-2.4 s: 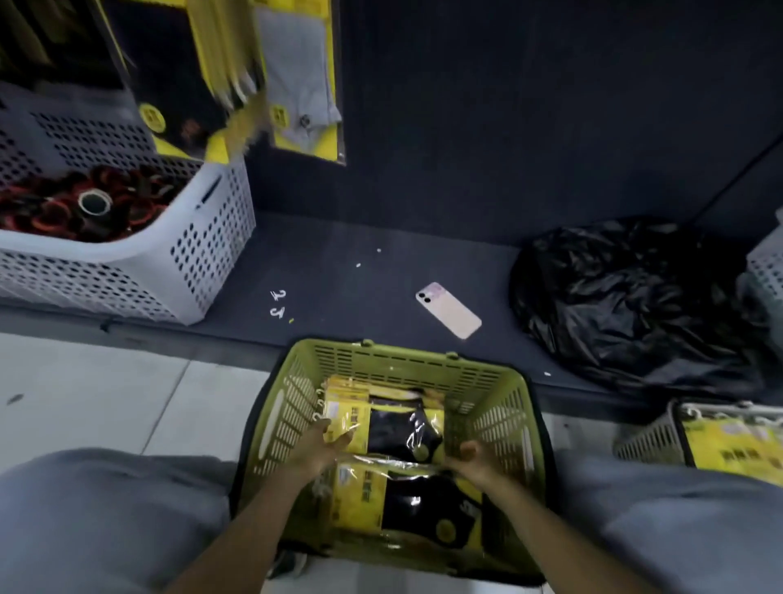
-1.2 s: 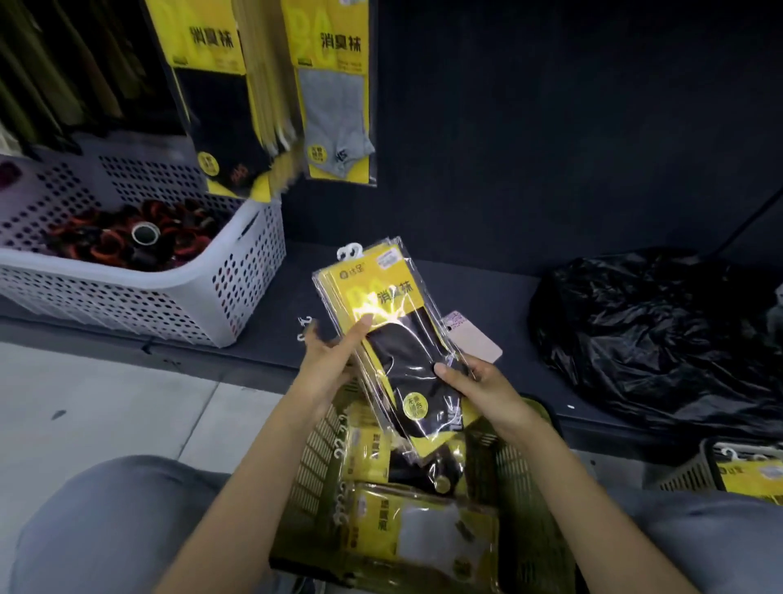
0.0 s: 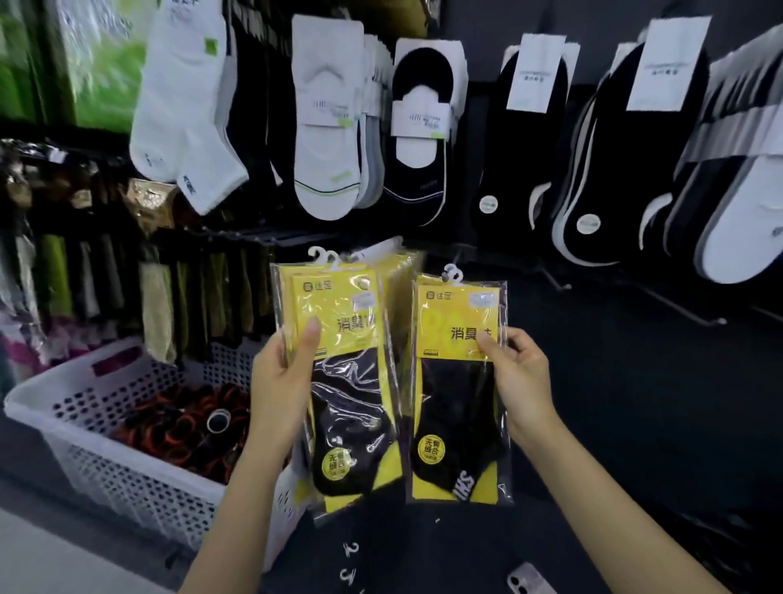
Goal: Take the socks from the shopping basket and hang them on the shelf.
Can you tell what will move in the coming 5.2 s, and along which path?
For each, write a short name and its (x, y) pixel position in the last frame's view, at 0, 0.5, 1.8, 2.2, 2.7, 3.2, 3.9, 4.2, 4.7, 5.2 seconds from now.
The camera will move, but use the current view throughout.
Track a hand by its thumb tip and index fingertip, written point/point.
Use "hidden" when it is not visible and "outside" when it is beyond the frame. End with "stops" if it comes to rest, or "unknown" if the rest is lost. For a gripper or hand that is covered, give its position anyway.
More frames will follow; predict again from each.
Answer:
black sock pack with white lettering: (459, 392) (442, 354) hidden hidden hidden hidden hidden hidden hidden hidden
black sock pack with small yellow logo: (345, 386) (341, 391) (461, 385) (443, 364) (456, 339) (456, 339) hidden hidden hidden hidden
plain black sock pack: hidden hidden (334, 416) (334, 418) (368, 433) (412, 436) (444, 384) (440, 364) (447, 353) hidden
grey sock pack with black lettering: hidden hidden hidden hidden hidden (354, 424) (333, 414) (336, 416) (380, 428) (451, 399)
left hand: (319, 321)/(326, 355) (311, 324)/(304, 342) (301, 347)/(287, 394) (298, 348)/(290, 394) (343, 359)/(357, 365) (341, 362)/(352, 395) (299, 351)/(300, 394) (303, 351)/(307, 385) (365, 364)/(387, 389) (422, 395)/(416, 378)
right hand: (478, 332)/(478, 333) (460, 321)/(460, 334) (478, 331)/(475, 332) (460, 323)/(464, 326) (441, 358)/(438, 367) (439, 378)/(443, 379) (469, 332)/(475, 331) (466, 330)/(472, 334) (439, 367)/(431, 366) (485, 345)/(477, 347)

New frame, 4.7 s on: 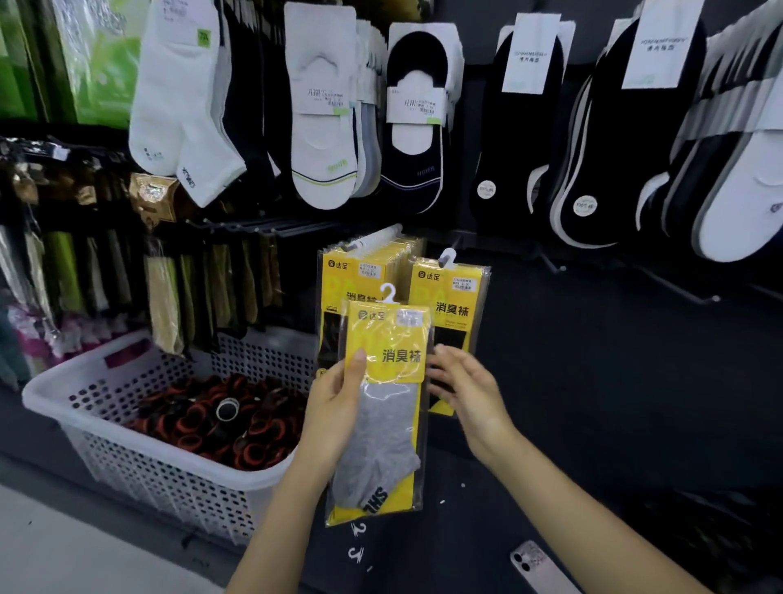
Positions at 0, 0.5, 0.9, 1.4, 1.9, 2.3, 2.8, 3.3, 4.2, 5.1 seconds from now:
grey sock pack with black lettering: (380, 410) (450, 382) (442, 367) (437, 351) (437, 351) (437, 351) (437, 351) (437, 351) (437, 351) hidden
white sock pack with green lettering: hidden hidden hidden hidden outside outside outside (529, 576) (441, 439) (431, 340)
left hand: (363, 348)/(386, 372) (420, 378)/(415, 362) (412, 383)/(406, 357) (405, 421)/(398, 399) outside outside outside (448, 548)/(449, 543) (390, 352)/(415, 362) (289, 345)/(302, 370)
right hand: (437, 350)/(429, 351) (482, 329)/(474, 331) (466, 309)/(459, 315) (482, 357)/(482, 351) outside outside outside (581, 576)/(559, 562) (454, 380)/(455, 386) (451, 312)/(450, 313)

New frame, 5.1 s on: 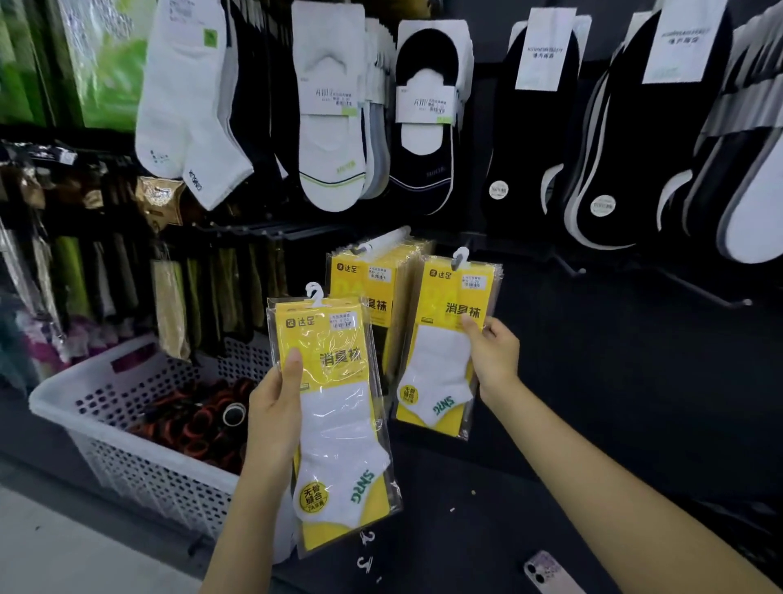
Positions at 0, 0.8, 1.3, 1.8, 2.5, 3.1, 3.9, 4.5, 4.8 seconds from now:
white sock pack with green lettering: (445, 347) (469, 318) (469, 318) hidden hidden hidden hidden hidden hidden
white sock pack with green lettering: (335, 423) (379, 442) (433, 426) (448, 367) (455, 333) hidden hidden hidden hidden
black sock pack with white lettering: hidden hidden (353, 422) (346, 412) (372, 422) (456, 390) (456, 342) (455, 331) (455, 331)
left hand: (298, 352)/(311, 377) (355, 367)/(366, 359) (331, 360)/(359, 370) (319, 358)/(331, 366) (346, 366)/(371, 379) (400, 380)/(417, 362) (438, 325)/(416, 313) outside outside
right hand: (463, 316)/(462, 317) (413, 376)/(412, 370) (464, 355)/(458, 349) (476, 304)/(473, 305) (429, 351)/(423, 356) (480, 335)/(478, 328) (475, 314)/(473, 317) outside outside

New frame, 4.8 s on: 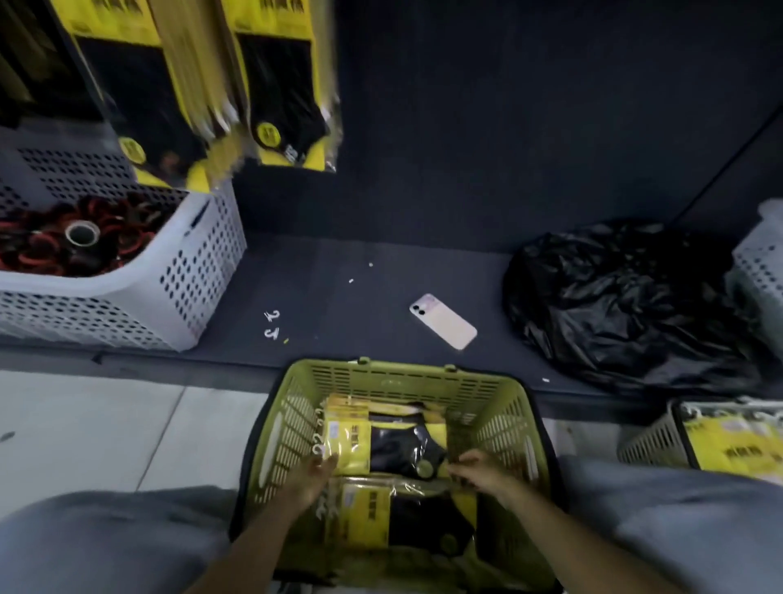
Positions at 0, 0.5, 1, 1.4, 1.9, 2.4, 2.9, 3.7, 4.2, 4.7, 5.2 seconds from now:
charcoal sock pack: (401, 519) (398, 516) (390, 499) (412, 428) (449, 308) (278, 191) outside outside outside hidden hidden
plain white sock pack: hidden hidden hidden hidden hidden hidden hidden (25, 79) (53, 91) (87, 99) (205, 122)
left hand: (336, 454)/(335, 467) (360, 491)/(344, 482) (359, 476)/(334, 478) (372, 414)/(349, 434) (349, 300)/(320, 296) (272, 203)/(285, 195) (202, 45)/(201, 30) outside outside/(7, 66) outside/(44, 48) outside/(88, 79)
right hand: (445, 468)/(456, 464) (440, 520)/(446, 510) (417, 469)/(439, 466) (446, 390)/(448, 394) (523, 272)/(512, 279) (405, 227)/(385, 228) (271, 42)/(292, 42) (272, 14)/(262, 14) (290, 7)/(288, 18) (254, 14)/(251, 27) (213, 18)/(215, 26)

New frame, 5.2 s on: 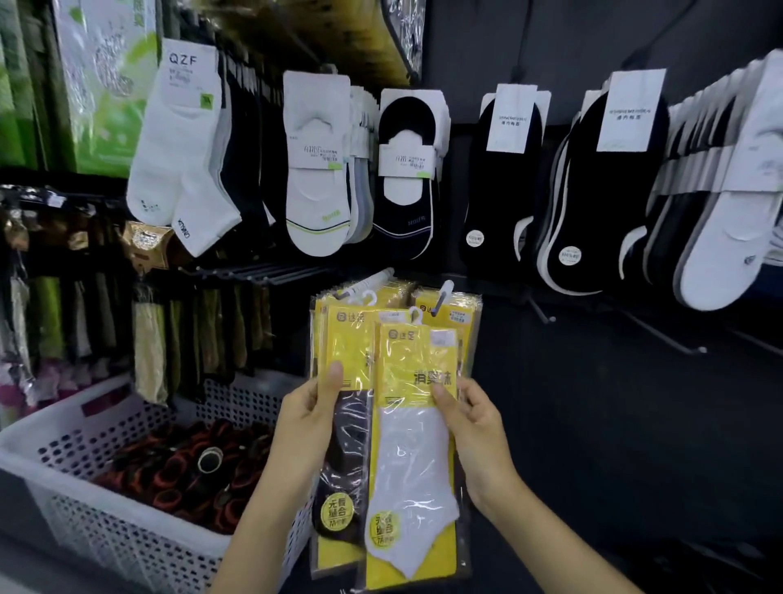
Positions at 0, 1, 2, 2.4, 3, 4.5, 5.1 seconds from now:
plain white sock pack: (414, 453) (439, 368) hidden hidden hidden hidden hidden
black sock pack with orange lettering: (346, 435) (339, 432) (445, 426) (433, 397) (440, 374) hidden hidden
plain grey sock pack: hidden hidden (338, 431) (320, 419) (365, 434) (431, 376) (431, 376)
left hand: (337, 363)/(340, 410) (314, 363)/(292, 407) (321, 366)/(300, 416) (292, 363)/(275, 414) (345, 374)/(356, 402) (410, 428)/(389, 409) outside
right hand: (433, 386)/(428, 385) (465, 375)/(469, 379) (468, 357)/(459, 348) (454, 342)/(448, 347) (435, 372)/(429, 376) (488, 429)/(484, 426) outside

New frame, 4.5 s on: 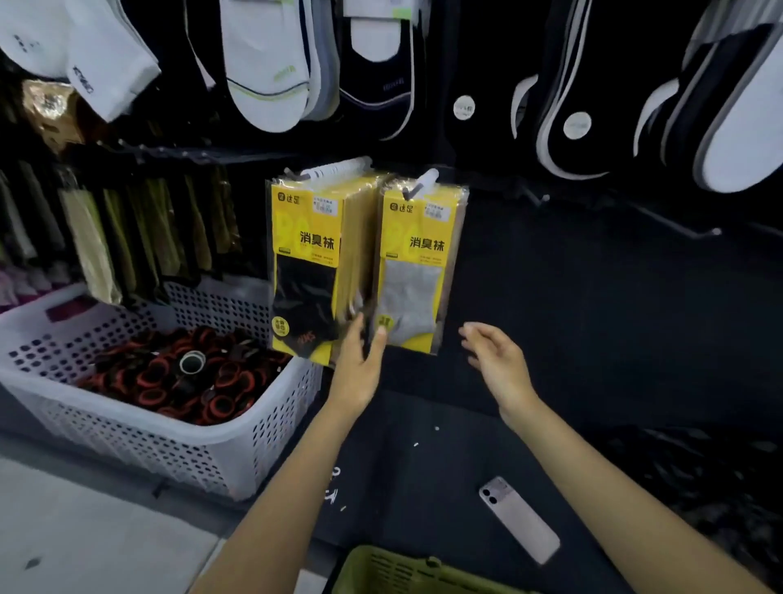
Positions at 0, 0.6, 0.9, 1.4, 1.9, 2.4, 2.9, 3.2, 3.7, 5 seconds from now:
plain black sock pack: hidden outside outside outside outside (547, 430) (439, 400) (433, 375) (419, 341) (409, 274)
bunch of yellow sock packs: hidden hidden hidden outside outside (474, 448) (355, 382) (352, 359) (313, 309) (265, 286)
left hand: (383, 326)/(363, 309) outside outside outside outside (438, 460)/(380, 444) (409, 386)/(387, 356) (406, 354)/(392, 331) (291, 254)/(281, 308) (225, 229)/(223, 295)
right hand: (465, 327)/(460, 325) outside outside outside outside (591, 490)/(568, 473) (482, 466)/(457, 447) (482, 330)/(474, 311) (451, 266)/(443, 257) (428, 235)/(430, 235)

